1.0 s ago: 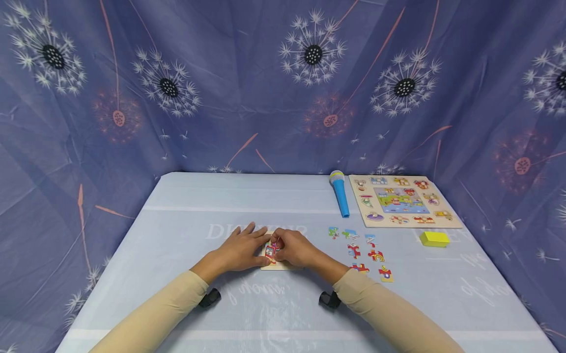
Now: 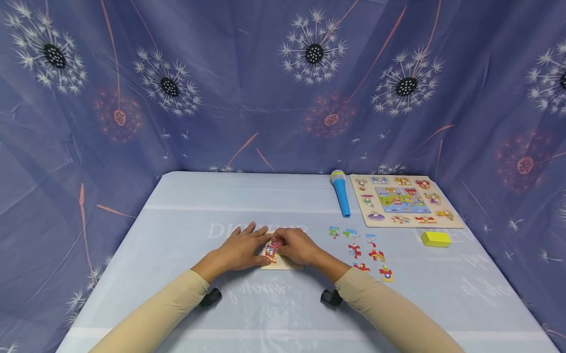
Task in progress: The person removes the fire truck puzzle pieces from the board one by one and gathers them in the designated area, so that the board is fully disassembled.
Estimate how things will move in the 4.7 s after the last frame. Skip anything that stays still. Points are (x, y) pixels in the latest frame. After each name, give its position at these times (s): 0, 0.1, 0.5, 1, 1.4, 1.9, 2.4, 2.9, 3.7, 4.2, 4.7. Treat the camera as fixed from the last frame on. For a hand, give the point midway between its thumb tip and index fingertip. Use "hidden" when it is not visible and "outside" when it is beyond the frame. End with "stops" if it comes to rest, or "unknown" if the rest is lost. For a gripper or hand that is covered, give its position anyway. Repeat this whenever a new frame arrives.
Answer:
white, pink and red puzzle piece: (272, 248) (273, 248) (286, 249) (339, 245) stops
red, white and yellow corner puzzle piece: (270, 259) (270, 259) (270, 259) (270, 259) (270, 259) (270, 259) (270, 259) (271, 257) (274, 255) (307, 254) (341, 261)
right hand: (275, 249) (275, 249) (291, 250) (343, 247) (342, 248) (324, 243) (274, 257) (272, 263) (273, 261) (307, 258) (341, 265)

